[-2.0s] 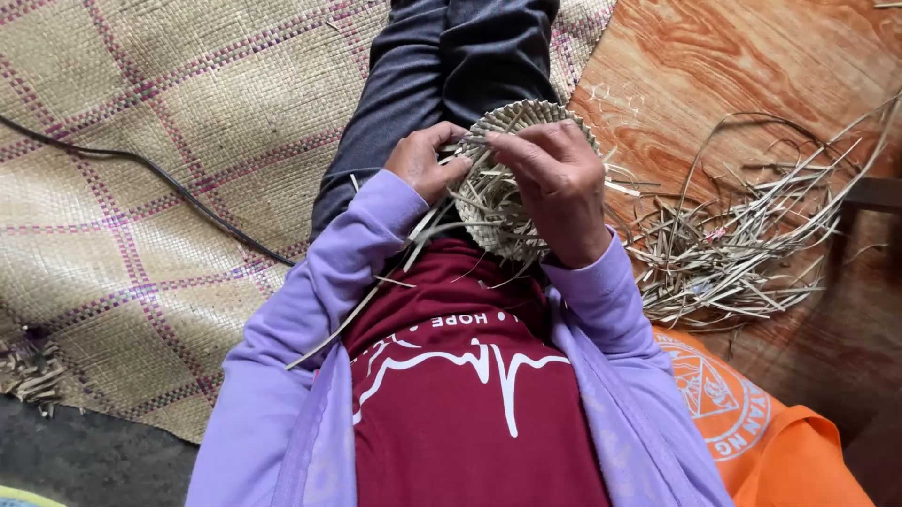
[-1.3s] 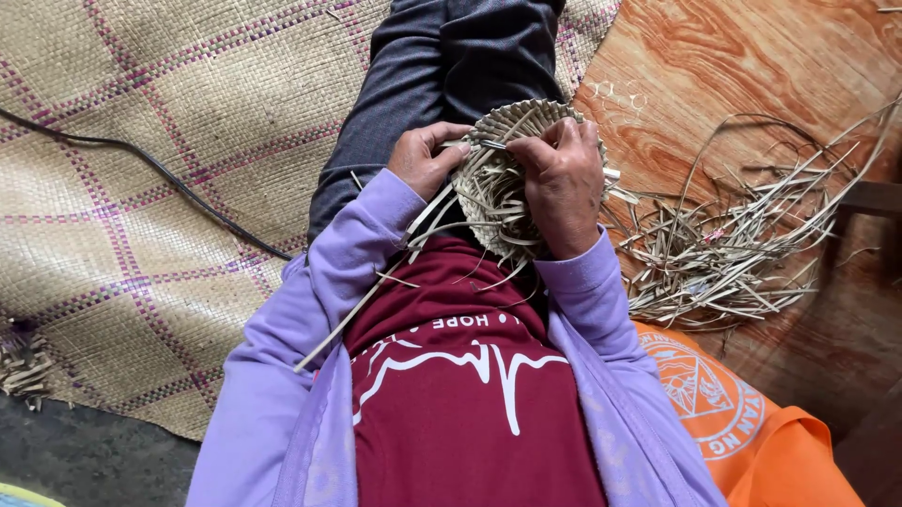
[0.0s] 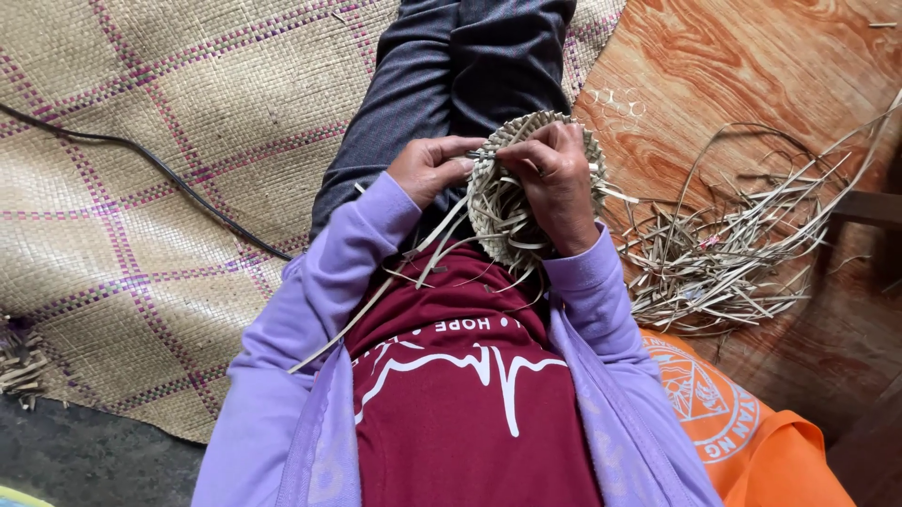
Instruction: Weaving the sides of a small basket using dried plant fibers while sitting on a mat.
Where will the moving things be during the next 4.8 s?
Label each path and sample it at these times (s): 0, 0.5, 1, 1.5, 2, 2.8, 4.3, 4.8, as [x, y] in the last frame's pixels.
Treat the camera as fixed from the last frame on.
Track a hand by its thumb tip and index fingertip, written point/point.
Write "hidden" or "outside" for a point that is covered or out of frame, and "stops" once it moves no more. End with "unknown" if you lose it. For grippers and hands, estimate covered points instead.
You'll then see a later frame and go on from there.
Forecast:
small round woven basket: [534, 189] [537, 201] [518, 195] [508, 193] [502, 191] [512, 182] [510, 186] [510, 189]
thin metal weaving tool: [486, 155] hidden hidden hidden hidden [459, 146] hidden hidden
left hand: [476, 169]/[488, 143] [352, 121]/[346, 127] [379, 141]/[379, 130] [434, 147]/[438, 152] [423, 153]/[430, 149] [435, 154]/[437, 144] [462, 147]/[449, 147] [444, 153]/[454, 135]
right hand: [502, 157]/[499, 152] [508, 167]/[506, 167] [488, 159]/[484, 161] [471, 161]/[472, 161] [471, 156]/[472, 160] [479, 145]/[478, 144] [473, 155]/[472, 150] [475, 154]/[473, 149]

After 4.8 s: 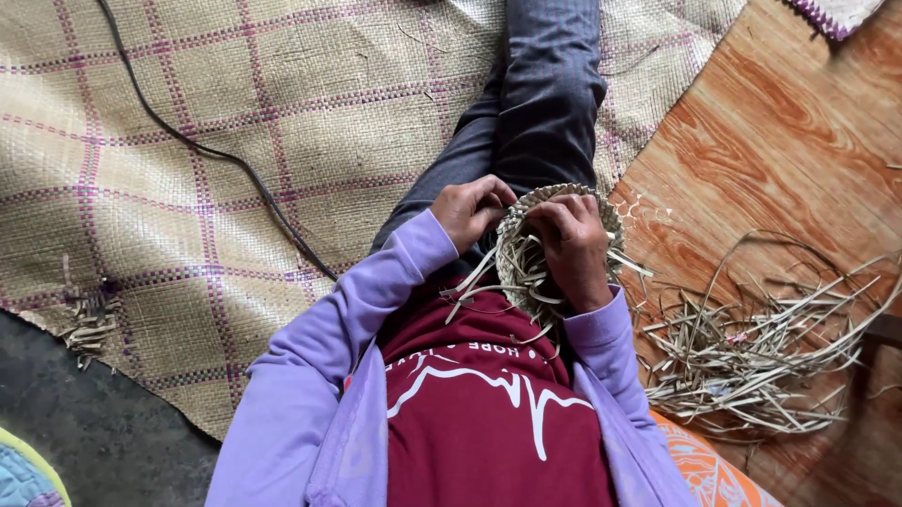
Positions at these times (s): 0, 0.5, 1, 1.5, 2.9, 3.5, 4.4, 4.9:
thin metal weaving tool: hidden [529, 214] [525, 222] [543, 228] hidden hidden hidden hidden
left hand: [503, 214]/[515, 201] [517, 220]/[514, 213] [510, 227]/[512, 222] [511, 229]/[511, 228] [485, 194]/[491, 193] [521, 209]/[518, 204] [539, 229]/[489, 168] [514, 212]/[514, 205]
right hand: [530, 218]/[531, 212] [536, 217]/[537, 214] [543, 225]/[543, 228] [562, 237]/[565, 235] [574, 238]/[576, 236] [574, 244]/[577, 240] stops

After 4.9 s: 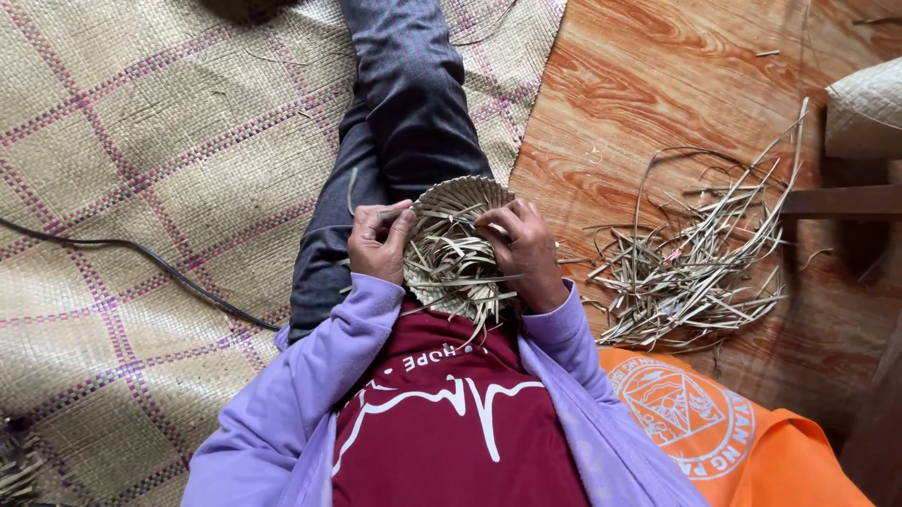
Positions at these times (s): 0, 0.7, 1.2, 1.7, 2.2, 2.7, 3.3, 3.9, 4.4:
left hand: [413, 211]/[410, 204] [438, 222]/[424, 211] [423, 205]/[419, 207] [422, 202]/[417, 200] [431, 220]/[419, 203] [430, 211]/[423, 205] stops
right hand: [477, 228]/[479, 224] [479, 224]/[479, 220] [494, 228]/[495, 228] [519, 237]/[509, 230] [523, 238]/[520, 230] [531, 240]/[525, 234] [538, 249]/[538, 239] stops

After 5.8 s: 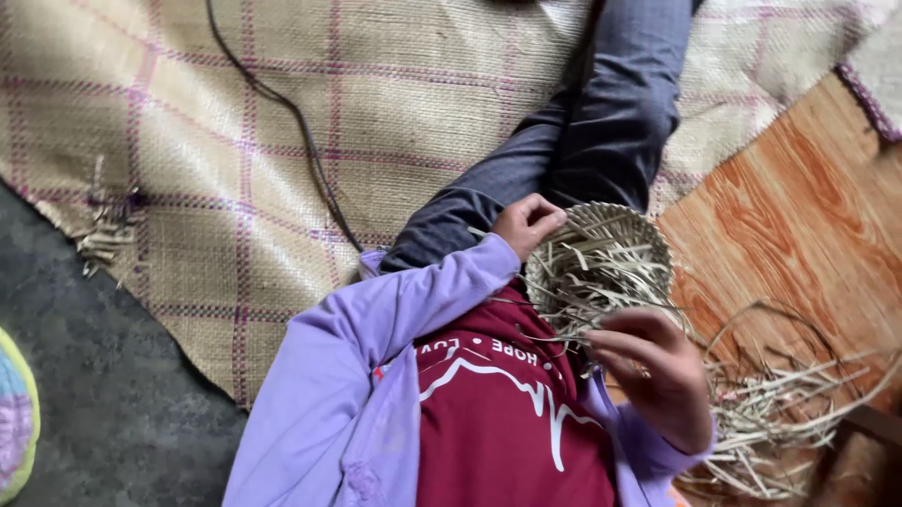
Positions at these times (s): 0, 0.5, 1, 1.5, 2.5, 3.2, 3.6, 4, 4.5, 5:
left hand: [561, 220]/[558, 220] [557, 230]/[557, 223] [549, 218]/[552, 226] [548, 219]/[551, 227] [541, 231]/[551, 228] [529, 254]/[541, 241] [533, 245]/[550, 215] [487, 248]/[510, 232] [452, 134]/[484, 129] [530, 239]/[538, 233]
right hand: [591, 358]/[588, 334] [511, 289]/[498, 274] [578, 235]/[582, 217] [583, 251]/[585, 240] [586, 250]/[584, 247] [575, 259]/[577, 253] stops

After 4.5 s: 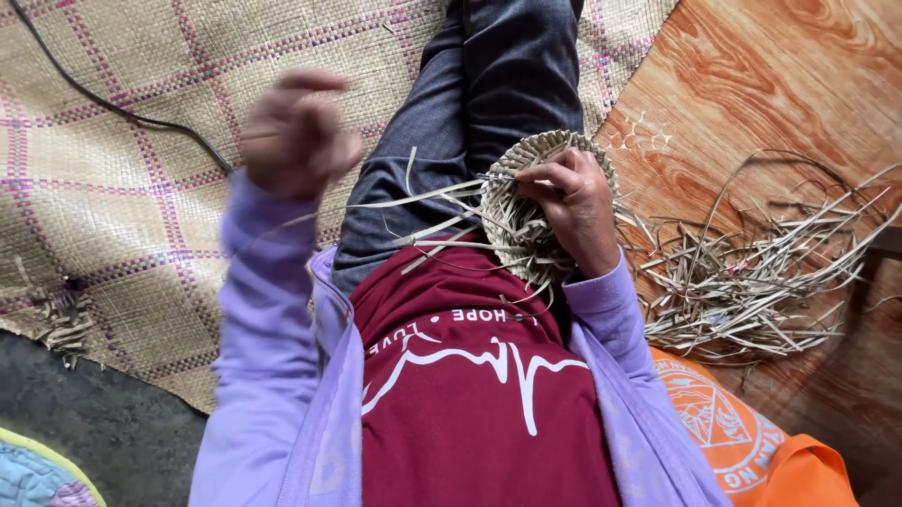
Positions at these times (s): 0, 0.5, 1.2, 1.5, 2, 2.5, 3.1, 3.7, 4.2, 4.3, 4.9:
thin metal weaving tool: [499, 176] [498, 175] [499, 169] [495, 171] [496, 171] [499, 172] [498, 176] [564, 180] hidden hidden hidden
left hand: [300, 109]/[332, 91] [468, 181]/[474, 172] [335, 48]/outside [468, 174]/[469, 166] [468, 179]/[472, 171] [480, 176]/[486, 167] [480, 182]/[482, 176] [475, 183]/[472, 183] [462, 168]/[462, 166] [474, 157]/[472, 157] [496, 183]/[482, 175]
right hand: [519, 190]/[519, 177] [519, 188]/[518, 175] [519, 180]/[520, 171] [512, 178]/[514, 169] [515, 180]/[515, 170] [513, 178]/[514, 171] [517, 181]/[517, 177] [585, 183]/[584, 183] [772, 175]/[794, 168] [689, 177]/[698, 174] [512, 167]/[528, 157]

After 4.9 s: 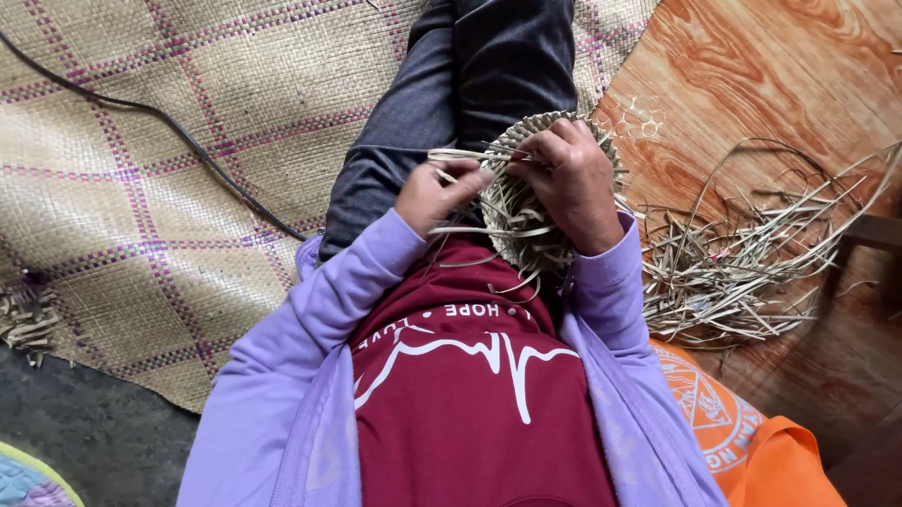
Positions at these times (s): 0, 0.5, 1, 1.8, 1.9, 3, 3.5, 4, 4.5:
left hand: [490, 181]/[474, 172] [490, 152]/[483, 145] [480, 149]/[477, 143] [480, 148]/[476, 142] [479, 148]/[476, 142] [482, 148]/[477, 142] [477, 144]/[488, 145] [479, 153]/[483, 153] [497, 155]/[506, 159]
right hand: [506, 164]/[522, 153] [501, 163]/[516, 158] [578, 197]/[588, 197] [597, 213]/[608, 214] [596, 215]/[608, 216] [600, 213]/[608, 216] [606, 176]/[600, 164] [533, 163]/[530, 153] [557, 162]/[552, 154]

